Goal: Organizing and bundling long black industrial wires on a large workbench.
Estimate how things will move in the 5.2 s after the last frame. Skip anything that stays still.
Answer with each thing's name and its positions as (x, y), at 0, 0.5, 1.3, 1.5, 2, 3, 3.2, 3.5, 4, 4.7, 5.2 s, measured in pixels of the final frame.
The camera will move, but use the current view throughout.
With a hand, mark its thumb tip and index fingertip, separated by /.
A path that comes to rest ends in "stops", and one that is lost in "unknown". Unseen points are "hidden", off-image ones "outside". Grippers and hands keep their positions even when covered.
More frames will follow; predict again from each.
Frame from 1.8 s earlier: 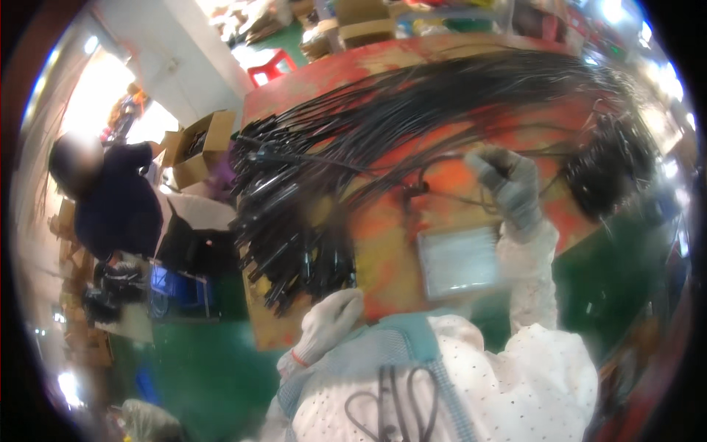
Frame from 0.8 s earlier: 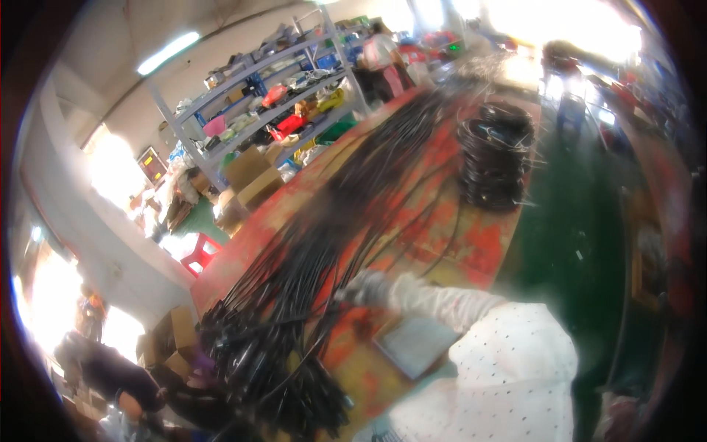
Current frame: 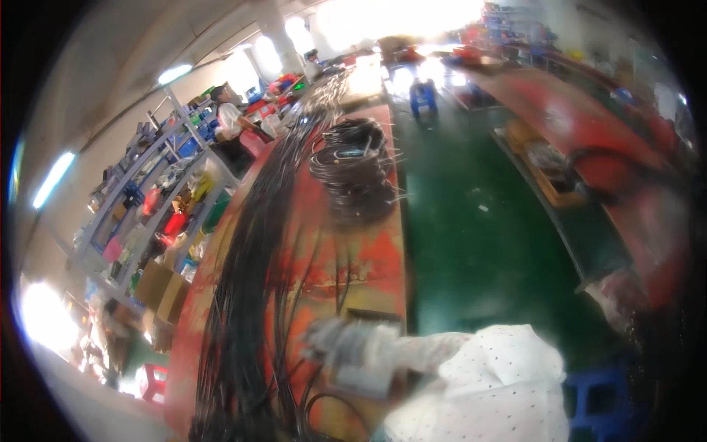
long black cable: (315, 400) (319, 431) (288, 378) (288, 381) (282, 417) outside outside outside outside outside outside
left hand: outside outside outside (268, 440)/outside outside unknown
right hand: (307, 357)/(309, 351) (382, 365)/(380, 352) (363, 365)/(358, 353) (323, 365)/(319, 342) (315, 382)/(313, 378) (313, 358)/(313, 359) outside (258, 395)/(252, 387) outside outside (334, 401)/(331, 399)

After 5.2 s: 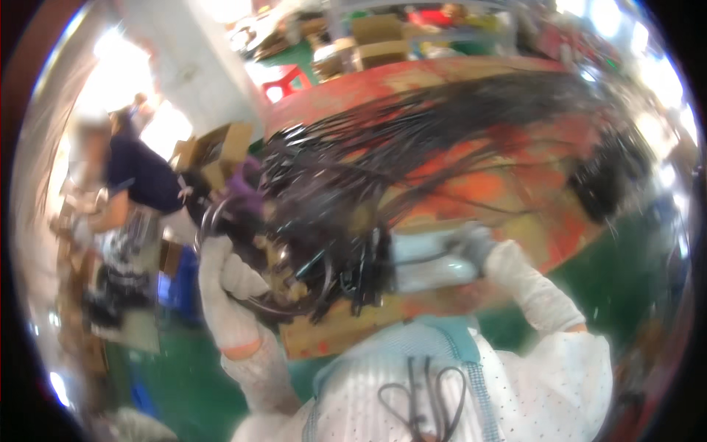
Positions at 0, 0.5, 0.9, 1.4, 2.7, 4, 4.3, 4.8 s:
long black cable: (276, 252) (294, 282) (305, 284) (369, 294) (380, 280) (388, 283) (385, 294) (374, 270)
left hand: (215, 244)/(232, 258) (209, 299)/(237, 290) (280, 258)/(301, 256) (392, 305)/(396, 314) (380, 294)/(378, 290) (379, 294)/(361, 262) (380, 300)/(361, 267) (366, 285)/(349, 269)
right hand: (444, 250)/(442, 246) (432, 201)/(429, 198) (406, 273)/(398, 253) (393, 304)/(395, 290) (408, 298)/(396, 277) (392, 282)/(375, 251) (379, 282)/(364, 256) (352, 281)/(342, 256)

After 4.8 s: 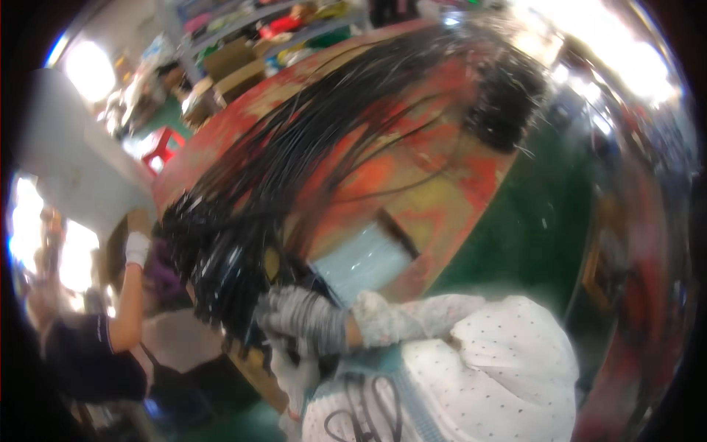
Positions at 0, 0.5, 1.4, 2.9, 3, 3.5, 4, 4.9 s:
long black cable: (309, 309) (294, 304) (291, 332) (290, 275) (313, 231) (438, 202) (435, 202) (444, 191)
white zip tie: hidden hidden (217, 334) (320, 265) (366, 219) (480, 221) (473, 232) (474, 228)
left hand: (304, 338)/(282, 328) (303, 336)/(291, 319) (252, 340)/(258, 349) (348, 270)/(334, 255) (382, 218)/(368, 208) (509, 257)/(504, 254) (467, 253)/(454, 254) (381, 358)/(381, 353)
right hand: (290, 341)/(268, 324) (265, 349)/(265, 347) (441, 225)/(443, 224) (479, 262)/(479, 257) (474, 249)/(471, 244) (484, 202)/(484, 199) (450, 202)/(438, 182) (419, 271)/(412, 261)

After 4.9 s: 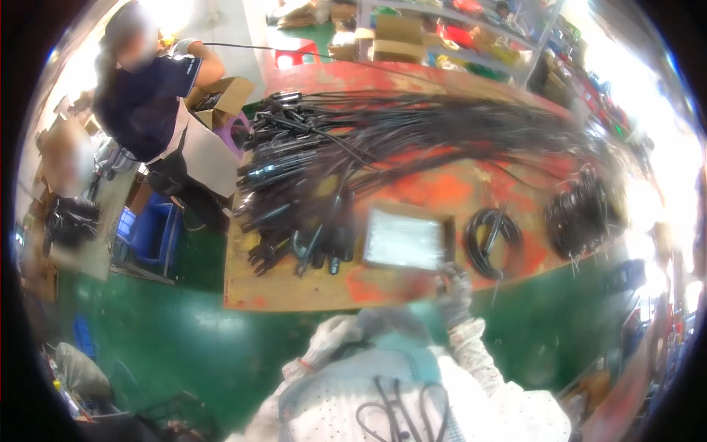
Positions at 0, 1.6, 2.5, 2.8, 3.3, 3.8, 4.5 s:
long black cable: hidden (365, 202) (388, 184) (389, 150) (425, 194) (391, 223) (387, 190)
left hand: (350, 322)/(351, 321) (326, 236)/(327, 242) (320, 223)/(327, 221) (328, 206)/(335, 185) (395, 217)/(393, 184) (371, 204)/(380, 194) (378, 190)/(375, 190)
right hand: (438, 279)/(439, 267) (396, 199)/(399, 194) (424, 160)/(429, 161) (429, 134)/(423, 138) (407, 211)/(407, 204) (404, 209)/(379, 222) (380, 199)/(373, 205)

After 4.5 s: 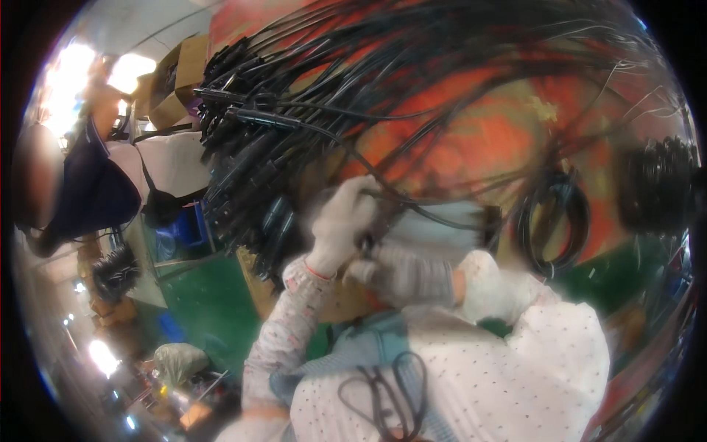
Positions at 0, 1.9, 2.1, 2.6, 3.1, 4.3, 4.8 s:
long black cable: (381, 210) (250, 332) (241, 370) (212, 346) (224, 305) (228, 346) (225, 325)
left hand: (371, 200)/(370, 188) (200, 346)/(183, 332) (221, 362)/(242, 373) (173, 372)/(178, 371) (188, 344)/(194, 329) (203, 331)/(207, 320) (169, 374)/(178, 362)
right hand: (360, 270)/(354, 271) (322, 308)/(341, 296) (237, 373)/(241, 356) (407, 188)/(398, 179) (270, 242)/(261, 228) (278, 348)/(267, 332) (455, 162)/(455, 165)

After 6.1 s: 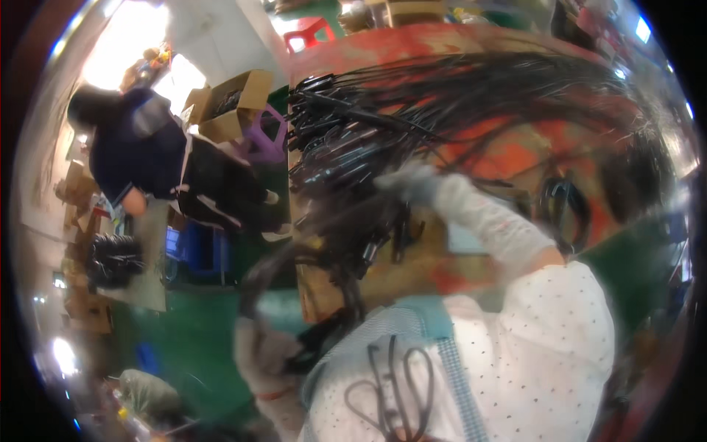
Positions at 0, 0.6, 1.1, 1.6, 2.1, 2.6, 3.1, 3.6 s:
long black cable: (304, 296) (338, 305) (380, 304) (434, 273) (444, 267) (430, 267) (425, 268) (434, 250)
left hand: (241, 328)/(263, 323) (329, 327)/(340, 326) (390, 335)/(389, 331) (453, 291)/(448, 301) (463, 294)/(433, 266) (440, 283)/(425, 252) (435, 282)/(435, 264) (425, 278)/(405, 247)
right hand: (390, 185)/(375, 180) (365, 298)/(361, 274) (439, 249)/(437, 244) (479, 246)/(478, 242) (462, 287)/(448, 276) (450, 268)/(444, 253) (436, 266)/(431, 250) (428, 268)/(426, 266)

